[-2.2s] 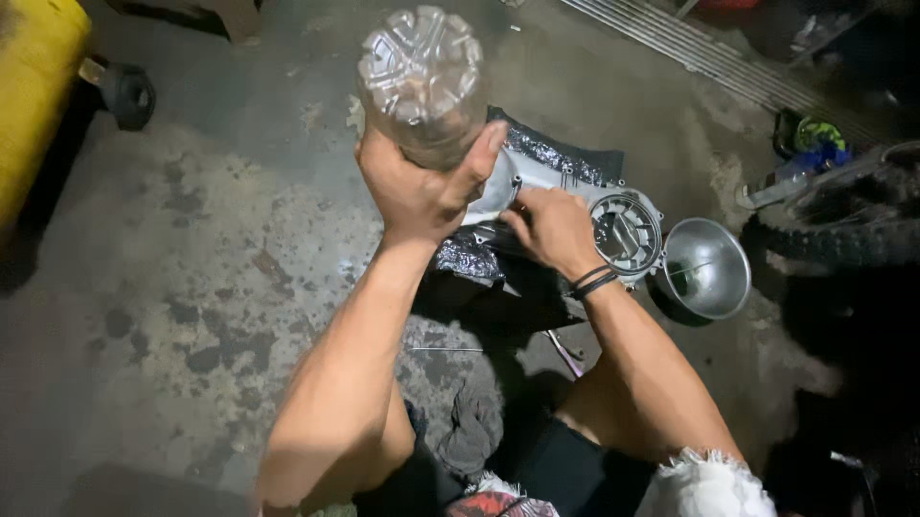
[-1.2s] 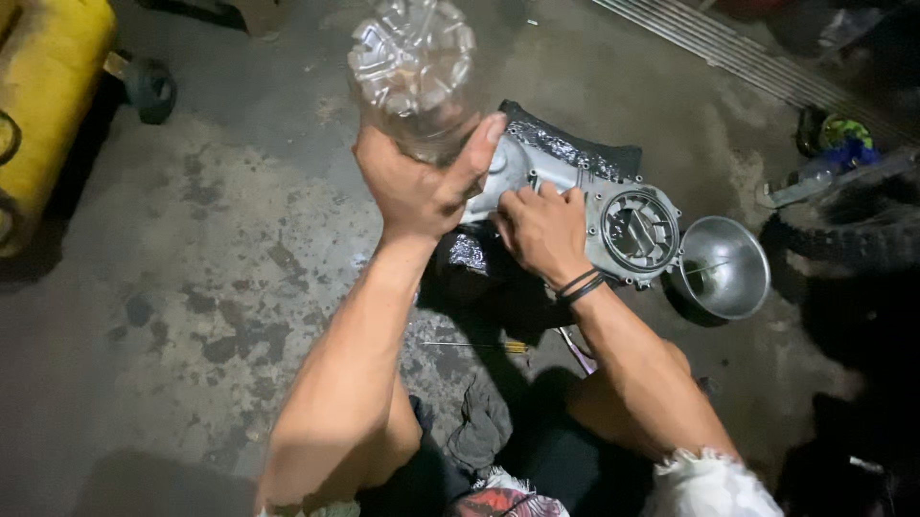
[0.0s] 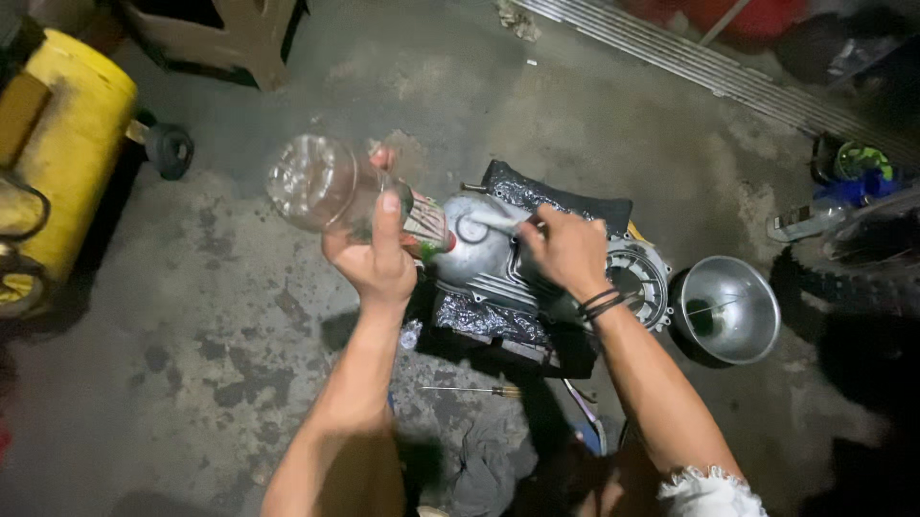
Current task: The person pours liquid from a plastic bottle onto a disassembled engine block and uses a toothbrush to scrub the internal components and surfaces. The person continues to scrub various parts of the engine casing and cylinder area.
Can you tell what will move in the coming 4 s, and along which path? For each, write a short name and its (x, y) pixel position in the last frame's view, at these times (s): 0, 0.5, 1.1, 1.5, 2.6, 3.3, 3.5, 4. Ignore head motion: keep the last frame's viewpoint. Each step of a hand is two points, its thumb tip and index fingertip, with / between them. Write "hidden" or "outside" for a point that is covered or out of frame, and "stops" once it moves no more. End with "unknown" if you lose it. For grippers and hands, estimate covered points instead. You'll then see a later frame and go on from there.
clear plastic bottle with red cap: (362, 204) (304, 224) (316, 182) (321, 184) (323, 176) (323, 176) (311, 177) (311, 176)
white toothbrush: (506, 224) (501, 249) (439, 208) (448, 193) (439, 197) stops
left hand: (394, 195)/(355, 164) (367, 211)/(326, 206) (376, 193)/(319, 172) (389, 196)/(333, 172) (388, 181)/(331, 167) (386, 185)/(329, 170) (374, 169)/(336, 179) (383, 186)/(327, 174)
right hand: (527, 229)/(537, 230) (517, 256)/(530, 255) (461, 178)/(466, 187) (469, 161)/(480, 175) (456, 164)/(470, 171) (454, 174)/(462, 171) stops

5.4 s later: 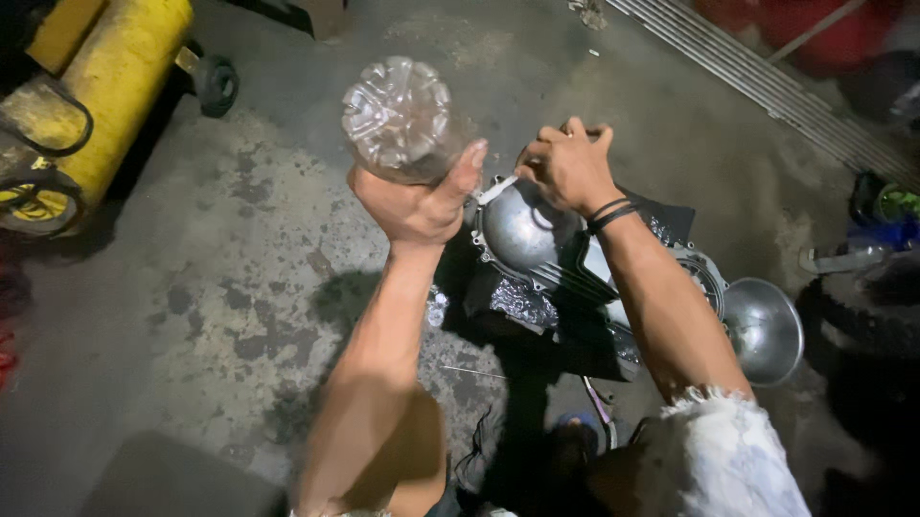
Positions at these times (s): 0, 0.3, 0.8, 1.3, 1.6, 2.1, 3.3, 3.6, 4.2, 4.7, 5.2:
clear plastic bottle with red cap: (407, 129) (412, 129) (410, 133) (407, 131) (411, 121) (427, 132) (477, 187) (463, 202) (489, 195) (499, 178) (482, 192)
white toothbrush: (500, 188) (502, 185) (501, 183) (499, 181) (502, 176) (515, 185) (551, 223) (577, 232) (544, 223) (559, 224) (547, 235)
left hand: (484, 151)/(434, 132) (485, 144)/(440, 132) (478, 143)/(438, 130) (488, 146)/(444, 133) (487, 146)/(447, 136) (496, 159)/(456, 140) (533, 205)/(500, 188) (521, 200)/(489, 185) (563, 211)/(511, 191) (570, 207)/(527, 184) (555, 205)/(493, 169)
right hand: (530, 165)/(535, 159) (527, 168)/(530, 162) (521, 165)/(530, 162) (519, 167)/(528, 166) (534, 153)/(534, 161) (553, 177)/(558, 173) (567, 222)/(575, 220) (597, 239)/(603, 239) (565, 228)/(571, 229) (582, 232)/(587, 235) (579, 233)/(586, 236)

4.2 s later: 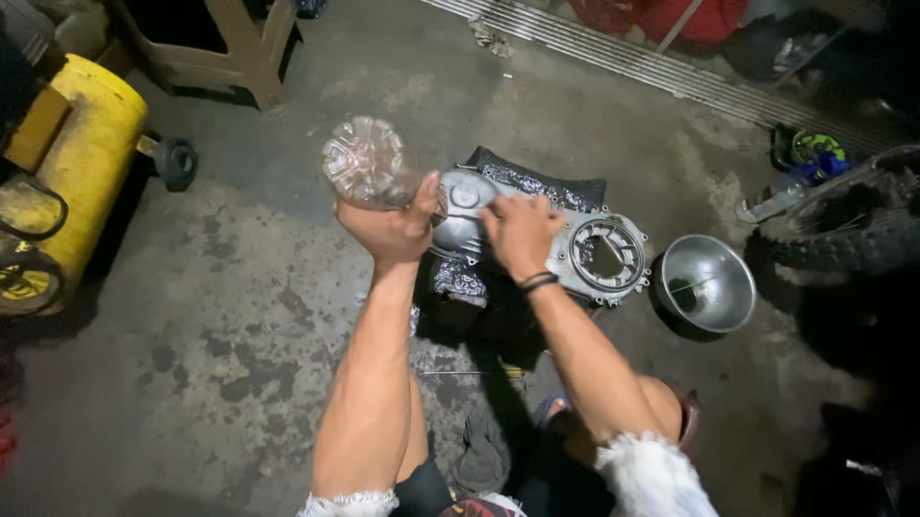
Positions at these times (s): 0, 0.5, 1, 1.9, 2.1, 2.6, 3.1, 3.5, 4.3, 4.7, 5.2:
clear plastic bottle with red cap: (379, 172) (396, 165) (379, 174) (384, 182) (384, 183) (384, 165) (377, 166) (389, 172) (418, 162) (484, 168) (485, 166)
white toothbrush: (471, 213) (484, 211) (479, 224) (470, 228) (472, 230) (494, 191) (566, 191) (591, 214) (613, 219) (628, 236) (624, 234)
left hand: (440, 172)/(401, 168) (459, 177)/(422, 166) (440, 173)/(385, 155) (440, 173)/(386, 153) (444, 173)/(390, 150) (441, 171)/(388, 144) (382, 141)/(344, 145) (391, 153)/(361, 149) (433, 133)/(384, 122) (499, 137)/(475, 130) (519, 149)/(490, 138)
right hand: (489, 213)/(496, 213) (504, 213)/(511, 215) (505, 216)/(513, 218) (495, 220)/(505, 222) (501, 221)/(510, 220) (510, 204)/(520, 209) (580, 208)/(584, 209) (607, 232)/(609, 229) (631, 240)/(628, 237) (653, 260)/(648, 258) (646, 256)/(645, 248)

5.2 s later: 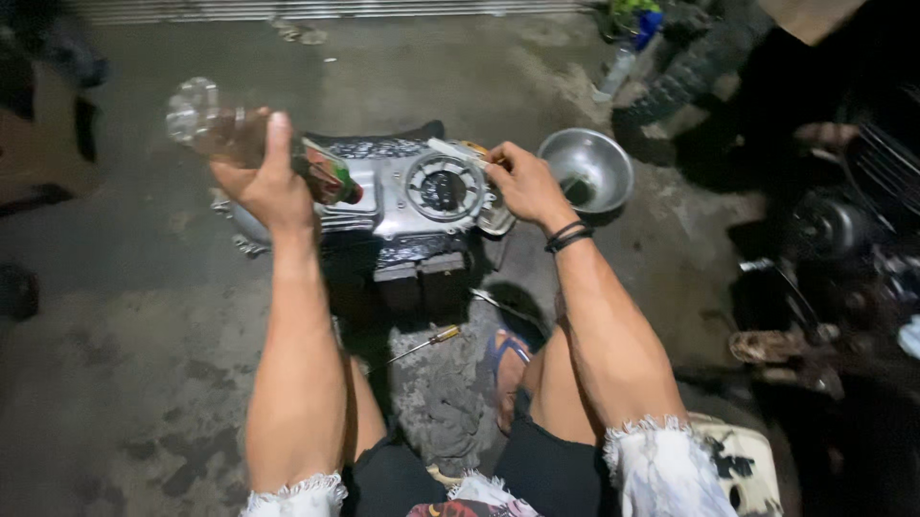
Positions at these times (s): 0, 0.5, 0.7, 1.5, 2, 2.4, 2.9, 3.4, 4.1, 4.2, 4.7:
clear plastic bottle with red cap: (262, 146) (260, 153) (261, 166) (295, 162) (274, 160) (261, 156) (257, 152) (236, 153) (259, 156) (252, 157) (281, 153)
white toothbrush: (461, 155) (443, 168) (443, 178) (417, 203) (414, 193) (406, 182) (417, 192) (425, 215) (458, 197) stops
left hand: (289, 115)/(247, 115) (301, 131)/(282, 145) (297, 153)/(296, 156) (360, 174)/(241, 163) (321, 157)/(232, 149) (321, 160)/(224, 149) (317, 156)/(222, 125) (310, 161)/(190, 131) (327, 168)/(211, 130) (318, 164)/(215, 129) (341, 168)/(246, 125)
right hand: (488, 166)/(488, 160) (469, 171)/(469, 169) (469, 177)/(468, 176) (430, 227)/(433, 221) (426, 214)/(430, 213) (427, 207)/(428, 210) (439, 217)/(435, 211) (443, 245)/(441, 229) (473, 202)/(485, 208) (472, 200)/(491, 208) (472, 196)/(483, 202)

